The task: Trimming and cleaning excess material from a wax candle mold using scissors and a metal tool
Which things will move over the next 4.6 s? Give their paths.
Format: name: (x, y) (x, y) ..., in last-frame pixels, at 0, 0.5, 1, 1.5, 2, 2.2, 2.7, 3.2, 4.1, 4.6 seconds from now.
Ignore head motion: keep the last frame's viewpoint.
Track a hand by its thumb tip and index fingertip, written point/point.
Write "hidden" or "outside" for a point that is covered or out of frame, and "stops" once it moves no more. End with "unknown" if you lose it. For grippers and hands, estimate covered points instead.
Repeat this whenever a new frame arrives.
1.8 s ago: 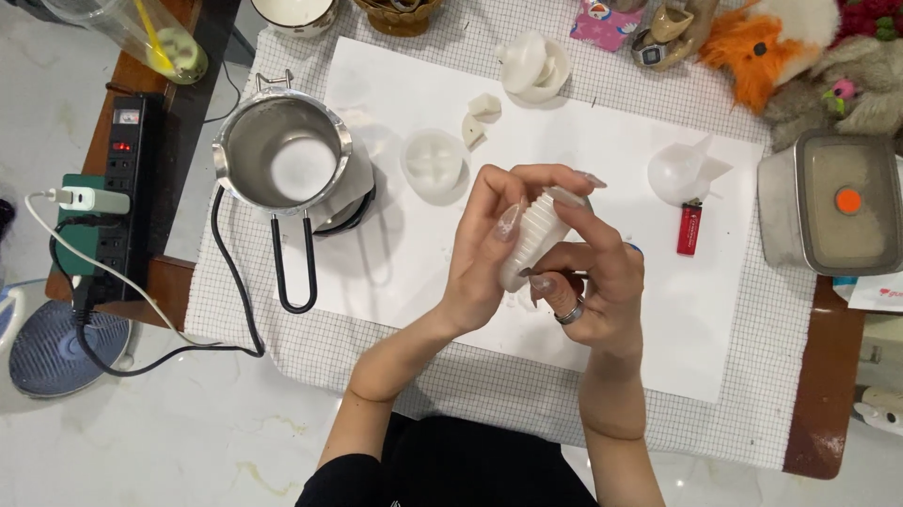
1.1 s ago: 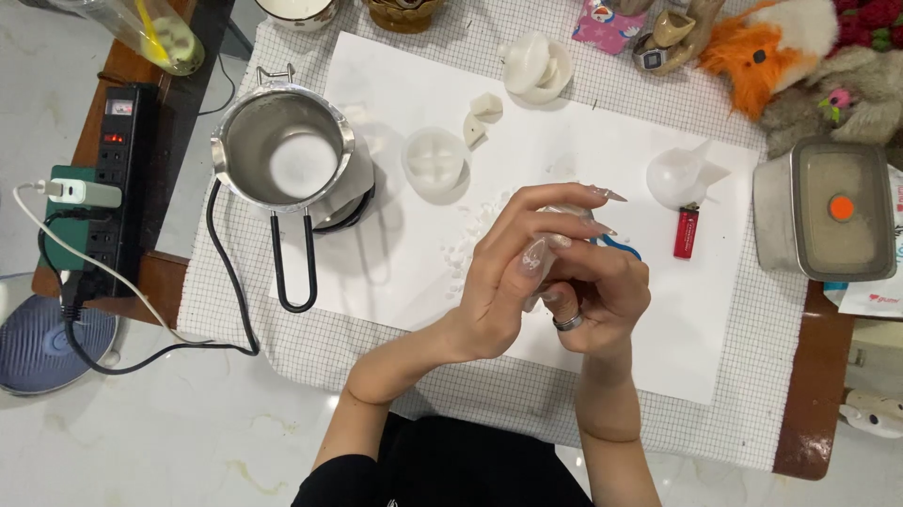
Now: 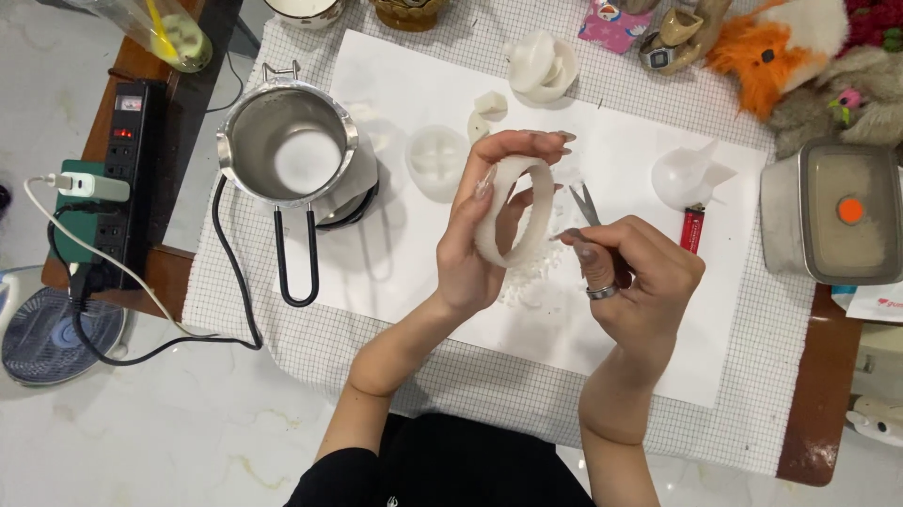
white ribbed wax ring: (515, 211) (526, 219) (527, 210) (517, 209) (494, 222) (487, 234) (477, 241) (483, 252) (479, 257) (477, 261)
thin metal carving tool: (628, 256) (639, 263) (632, 270) (612, 274) (601, 273) (599, 275) (614, 280) (601, 282) (599, 284) (593, 286)
left hand: (487, 180)/(534, 132) (504, 189)/(563, 155) (539, 197)/(577, 167) (494, 231)/(549, 185) (471, 260)/(516, 206) (464, 280)/(509, 222) (454, 295)/(494, 239) (458, 303)/(504, 249) (456, 311)/(499, 263) (459, 325)/(495, 272)
right hand: (580, 234)/(568, 237) (593, 237)/(600, 235) (594, 232)/(576, 234) (571, 278)/(537, 257) (538, 255)/(533, 265) (542, 260)/(528, 268) (540, 255)/(543, 275) (532, 273)/(517, 276) (543, 288)/(520, 289) (552, 314)/(517, 298)

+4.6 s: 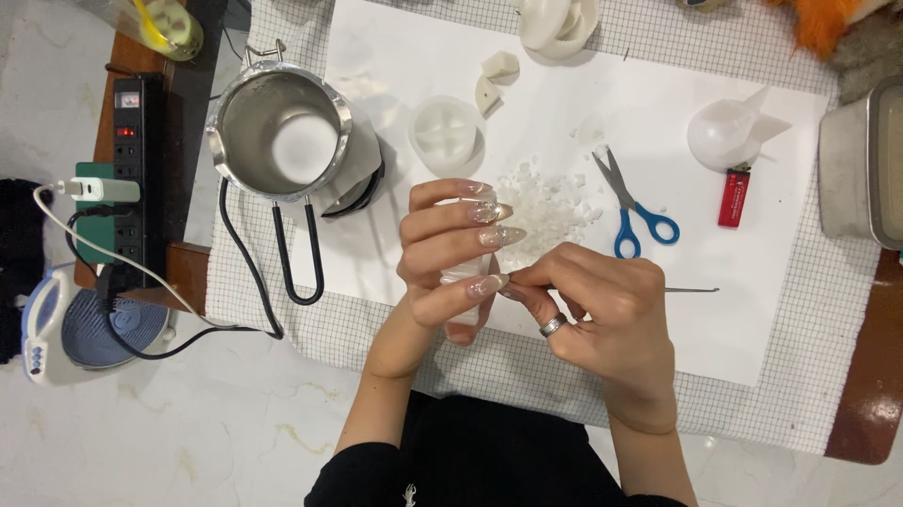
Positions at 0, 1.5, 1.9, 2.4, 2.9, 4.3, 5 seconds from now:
white ribbed wax ring: (467, 270) (465, 244) (439, 191) (498, 188) (500, 224) (450, 224) (418, 221)
thin metal carving tool: (605, 284) (613, 297) (679, 233) (650, 243) (627, 238) (603, 234) (554, 259)
left hand: (451, 341)/(487, 283) (494, 244)/(482, 259) (369, 215)/(408, 131) (451, 204)/(502, 132) (466, 242)/(509, 185) (390, 241)/(428, 177) (350, 240)/(385, 168)
right hand: (560, 315)/(520, 300) (545, 278)/(547, 307) (561, 218)/(611, 235) (566, 214)/(575, 228) (555, 211)/(548, 224) (537, 204)/(538, 225) (500, 245)/(494, 256)

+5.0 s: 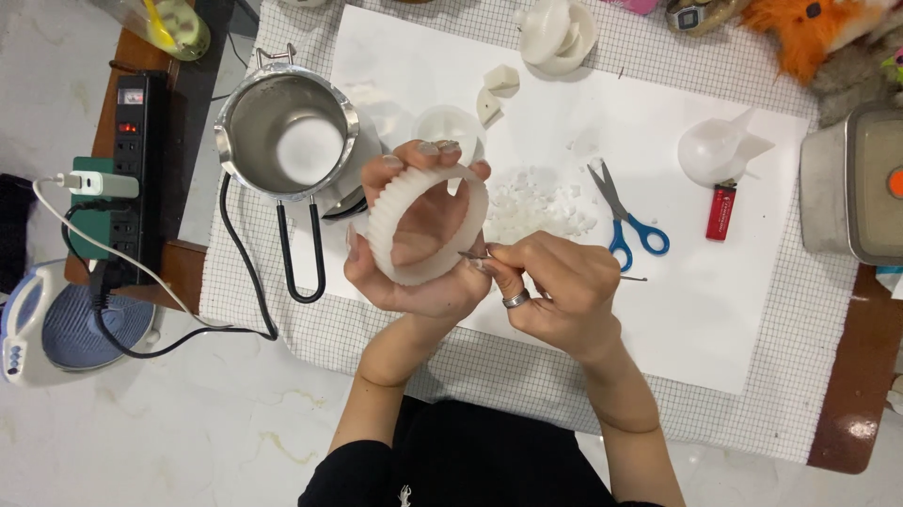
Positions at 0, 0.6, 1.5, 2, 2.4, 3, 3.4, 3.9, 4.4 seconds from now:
white ribbed wax ring: (429, 224) (433, 219) (425, 217) (419, 221) (415, 225) (445, 218) (421, 222) (454, 201) (431, 219)
thin metal carving tool: (556, 265) (578, 252) (569, 262) (567, 258) (563, 268) (594, 251) (565, 274) (601, 248) (582, 257)
left hand: (362, 240)/(398, 171) (371, 235)/(416, 163) (367, 241)/(395, 172) (358, 244)/(393, 179) (355, 249)/(388, 185) (391, 240)/(421, 171) (365, 247)/(387, 181) (371, 218)/(447, 135) (378, 233)/(421, 175)
right hand: (504, 250)/(498, 261) (520, 228)/(511, 237) (507, 244)/(500, 241) (510, 237)/(504, 237) (510, 243)/(499, 249) (524, 226)/(520, 229) (508, 253)/(500, 259) (571, 226)/(528, 217) (558, 276)/(510, 232)

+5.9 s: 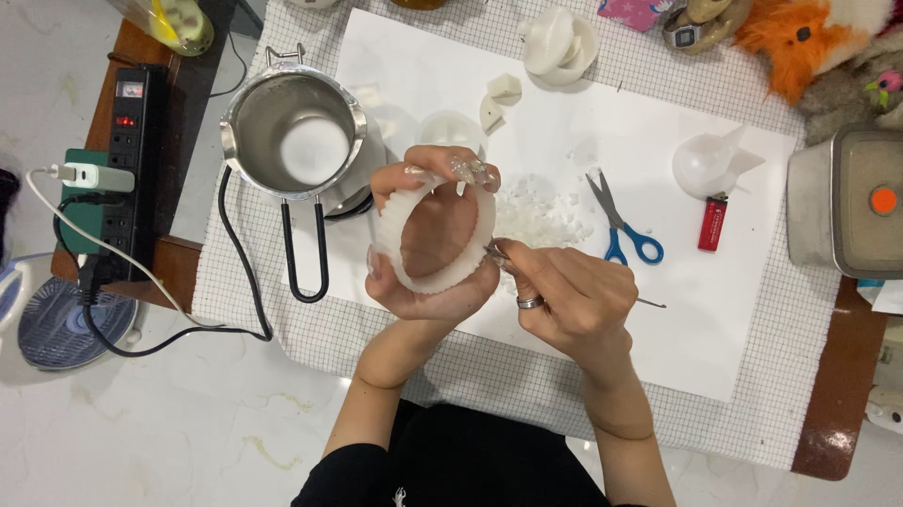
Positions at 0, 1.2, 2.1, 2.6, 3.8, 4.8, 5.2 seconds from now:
white ribbed wax ring: (436, 231) (435, 233) (485, 194) (455, 202) (437, 209) (455, 210) (484, 183)
thin metal carving tool: (574, 277) (571, 284) (605, 253) (582, 262) (571, 272) (590, 266) (616, 256)
left hand: (384, 252)/(418, 190) (379, 254)/(417, 194) (432, 195)/(490, 110) (406, 209)/(460, 145) (389, 223)/(435, 163) (393, 215)/(448, 149) (399, 151)/(495, 92)
right hand: (547, 252)/(504, 246) (552, 284)/(501, 252) (548, 220)/(542, 218) (542, 227)/(525, 232) (530, 238)/(515, 241) (565, 241)/(522, 241) (553, 221)/(547, 216)

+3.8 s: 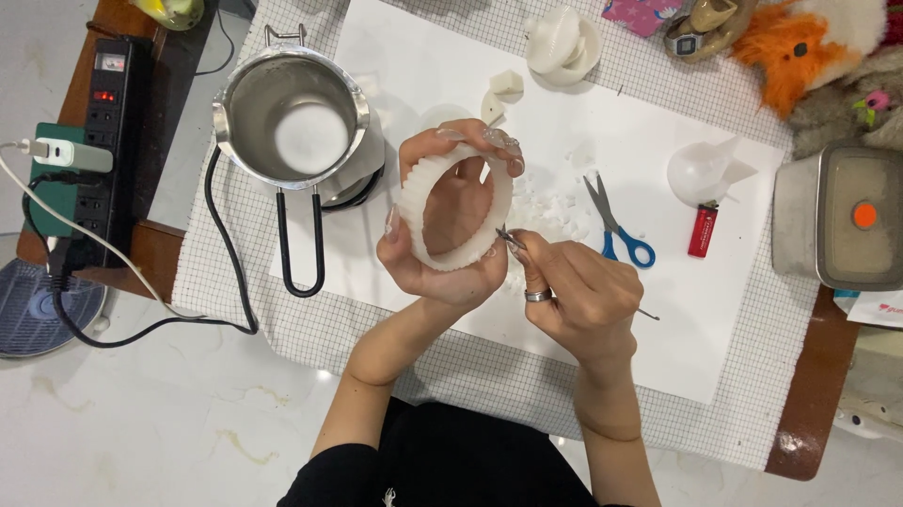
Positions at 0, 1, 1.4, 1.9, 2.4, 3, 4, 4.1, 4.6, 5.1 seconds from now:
white ribbed wax ring: (454, 206) (471, 207) (498, 181) (463, 195) (451, 189) (433, 195) (435, 195) (437, 195) (442, 197) (464, 183)
thin metal carving tool: (577, 275) (597, 269) (624, 260) (576, 275) (585, 266) (560, 276) (561, 285) (562, 285) (564, 286) (583, 273)
left hand: (404, 218)/(454, 158) (407, 210)/(468, 143) (412, 143)/(515, 87) (403, 190)/(460, 146) (388, 185)/(438, 117) (371, 200)/(421, 141) (376, 199)/(426, 141) (380, 201)/(426, 142) (380, 198)/(430, 142) (395, 174)/(451, 116)
right hand: (537, 239)/(522, 241) (572, 242)/(529, 241) (562, 222)/(556, 217) (537, 236)/(520, 241) (529, 227)/(526, 224) (522, 239)/(504, 237) (546, 261)/(501, 240) (549, 273)/(504, 242) (550, 272)/(507, 243) (565, 248)/(519, 233)

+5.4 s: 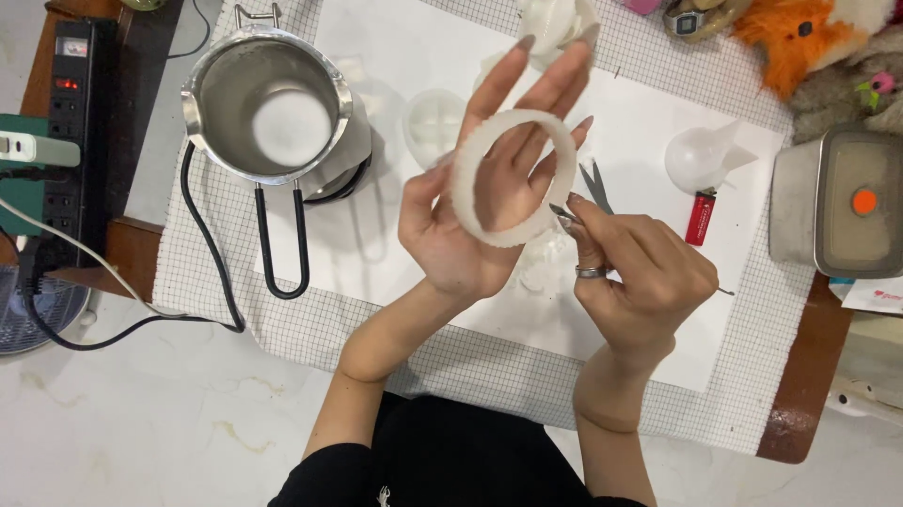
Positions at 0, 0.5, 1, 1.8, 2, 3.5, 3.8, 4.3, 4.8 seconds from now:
white ribbed wax ring: (514, 177) (494, 177) (463, 179) (460, 192) (461, 193) (453, 195) (451, 170) (516, 193) (498, 188)
thin metal carving tool: (641, 251) (642, 255) (600, 258) (592, 263) (590, 265) (564, 280) (635, 262) (636, 254) (639, 254)
left hand: (451, 164)/(523, 52) (448, 135)/(521, 74) (399, 151)/(474, 72) (402, 179)/(473, 103) (394, 185)/(465, 105) (376, 196)/(440, 115) (376, 153)/(464, 58) (477, 200)/(538, 120) (418, 176)/(529, 102)
right hand: (612, 237)/(575, 207) (579, 210)/(578, 209) (548, 218)/(540, 231) (572, 236)/(533, 232) (554, 225)/(530, 234) (551, 272)/(508, 265) (538, 241)/(571, 262) (570, 225)/(572, 249) (584, 223)/(570, 230)

